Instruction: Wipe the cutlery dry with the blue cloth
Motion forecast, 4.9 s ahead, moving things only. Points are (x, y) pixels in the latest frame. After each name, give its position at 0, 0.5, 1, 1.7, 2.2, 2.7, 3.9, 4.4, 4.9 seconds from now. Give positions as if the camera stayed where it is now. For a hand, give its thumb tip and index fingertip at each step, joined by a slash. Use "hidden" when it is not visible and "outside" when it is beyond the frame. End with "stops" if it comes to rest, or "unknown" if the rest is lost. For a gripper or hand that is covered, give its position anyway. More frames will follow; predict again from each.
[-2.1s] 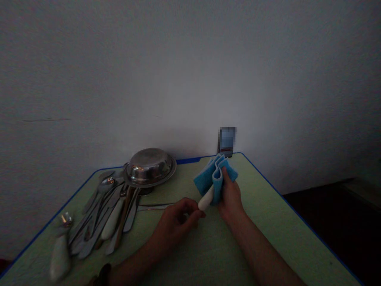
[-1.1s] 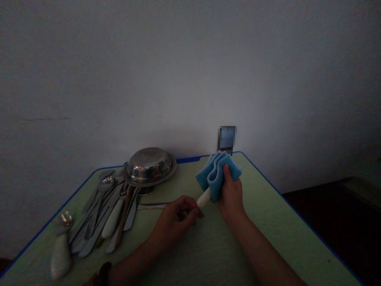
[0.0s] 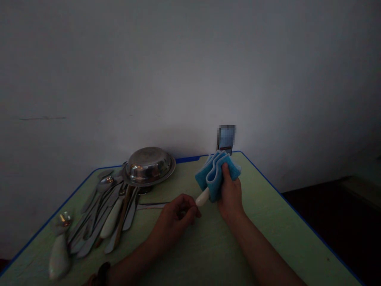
blue cloth: (216, 173) (216, 173) (215, 174) (209, 177) (208, 182) (210, 178) (203, 180) (202, 182) (203, 183)
white-handled fork: (207, 194) (206, 194) (205, 193) (193, 196) (195, 200) (191, 192) (197, 199) stops
left hand: (197, 208)/(195, 210) (196, 209)/(195, 209) (197, 207)/(195, 209) (189, 200)/(189, 216) (196, 205)/(199, 208) (189, 199)/(193, 202) (199, 214)/(199, 221) (197, 213)/(196, 226) (199, 212)/(197, 228)
right hand: (226, 164)/(219, 164) (226, 164)/(219, 164) (224, 165)/(218, 164) (220, 165)/(212, 167) (207, 175)/(206, 173) (217, 167)/(212, 173) (205, 173)/(202, 174) (205, 173)/(203, 180) (206, 173)/(203, 177)

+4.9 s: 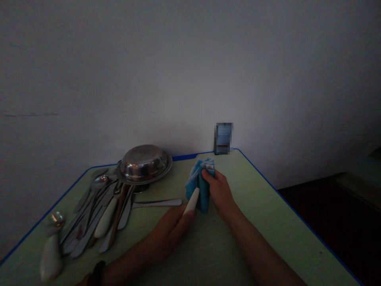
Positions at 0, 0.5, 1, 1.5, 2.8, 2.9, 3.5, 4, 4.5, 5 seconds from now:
blue cloth: (199, 181) (209, 170) (205, 177) (213, 174) (193, 178) (194, 179) (212, 169) (201, 171) (198, 172) (202, 173)
white-handled fork: (193, 198) (187, 189) (192, 192) (184, 188) (193, 206) (193, 205) (192, 196) (194, 199) (189, 194) (196, 196)
left hand: (195, 210)/(194, 226) (187, 201)/(189, 213) (192, 205)/(192, 217) (186, 198)/(186, 213) (197, 211)/(196, 225) (197, 211)/(195, 226) (192, 207)/(189, 224) (195, 209)/(194, 224) (190, 206)/(189, 223) (194, 210)/(196, 226)
right hand: (203, 170)/(199, 175) (225, 161)/(211, 159) (212, 167)/(201, 167) (225, 165)/(215, 162) (202, 171)/(196, 172) (205, 170)/(197, 176) (227, 165)/(217, 160) (214, 166)/(206, 168) (203, 169)/(199, 169) (205, 170)/(200, 170)

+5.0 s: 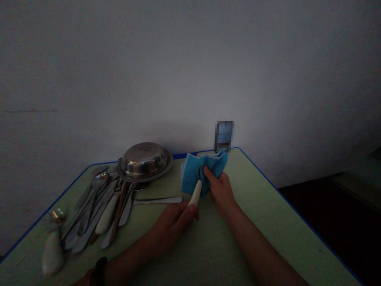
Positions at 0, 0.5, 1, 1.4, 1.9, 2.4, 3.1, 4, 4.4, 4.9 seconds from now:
blue cloth: (202, 171) (205, 170) (203, 168) (204, 167) (213, 169) (208, 172) (189, 201) (197, 216) (203, 225) (201, 222)
white-handled fork: (196, 193) (196, 199) (195, 205) (193, 209) (184, 191) (184, 195) (179, 186) (183, 191) stops
left hand: (194, 207)/(196, 222) (196, 206)/(194, 222) (198, 208)/(199, 213) (200, 207)/(199, 205) (185, 188)/(187, 195) (180, 184)/(176, 177) (177, 185)/(179, 184) (177, 184)/(181, 184) (179, 188)/(178, 192) (173, 182)/(182, 180)
right hand: (205, 167)/(200, 168) (210, 166)/(204, 172) (202, 170)/(200, 178) (202, 169)/(201, 178) (233, 158)/(216, 154) (227, 156)/(211, 156) (188, 200)/(185, 197) (190, 210)/(194, 203) (188, 198)/(199, 210) (190, 200)/(198, 206)

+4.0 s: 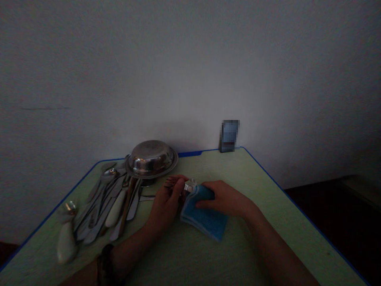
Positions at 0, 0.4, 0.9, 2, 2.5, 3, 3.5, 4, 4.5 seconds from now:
blue cloth: (204, 213) (210, 221) (208, 219) (213, 214) (209, 215) (217, 212) (211, 215) (205, 214) (211, 207)
white-handled fork: (190, 188) (191, 189) (192, 188) (195, 188) (194, 189) (198, 185) (193, 188) (188, 184) (188, 181)
left hand: (184, 180)/(187, 181) (186, 184)/(185, 188) (180, 178)/(189, 177) (184, 185)/(184, 198) (188, 189)/(191, 199) (179, 179)/(178, 195) (187, 183)/(185, 198) (184, 179)/(187, 181) (181, 180)/(185, 179)
right hand: (197, 206)/(200, 200) (195, 194)/(206, 207) (196, 196)/(204, 203) (201, 194)/(208, 200) (198, 193)/(205, 200) (204, 191)/(211, 197) (198, 196)/(207, 201) (197, 192)/(199, 198) (204, 184)/(207, 192)

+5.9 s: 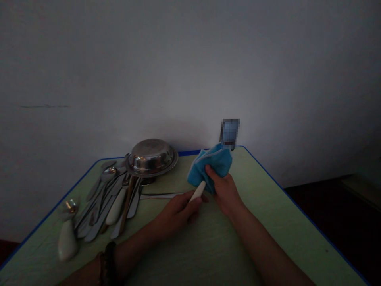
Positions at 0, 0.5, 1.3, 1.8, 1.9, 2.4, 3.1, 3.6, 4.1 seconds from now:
blue cloth: (210, 166) (222, 162) (219, 161) (219, 161) (218, 161) (219, 162) (206, 167) (210, 165) (212, 163)
white-handled fork: (199, 190) (206, 185) (206, 185) (198, 180) (198, 180) (201, 179) (196, 185) (200, 181) (199, 182)
left hand: (202, 199)/(207, 203) (195, 199)/(198, 208) (198, 194)/(201, 210) (202, 195)/(196, 202) (202, 196)/(196, 204) (196, 197)/(199, 205) (200, 196)/(194, 209) (194, 195)/(198, 207) (194, 194)/(198, 201)
right hand: (208, 167)/(204, 168) (221, 160)/(215, 164) (218, 159)/(213, 159) (216, 160)/(214, 158) (214, 161)/(212, 158) (215, 162)/(214, 159) (200, 174)/(198, 170) (204, 171)/(203, 169) (204, 170)/(203, 171)

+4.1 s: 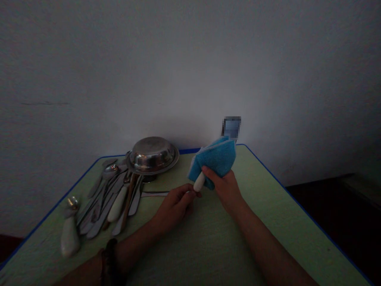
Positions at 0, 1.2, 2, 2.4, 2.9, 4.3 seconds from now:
left hand: (195, 192)/(199, 199) (196, 190)/(195, 193) stops

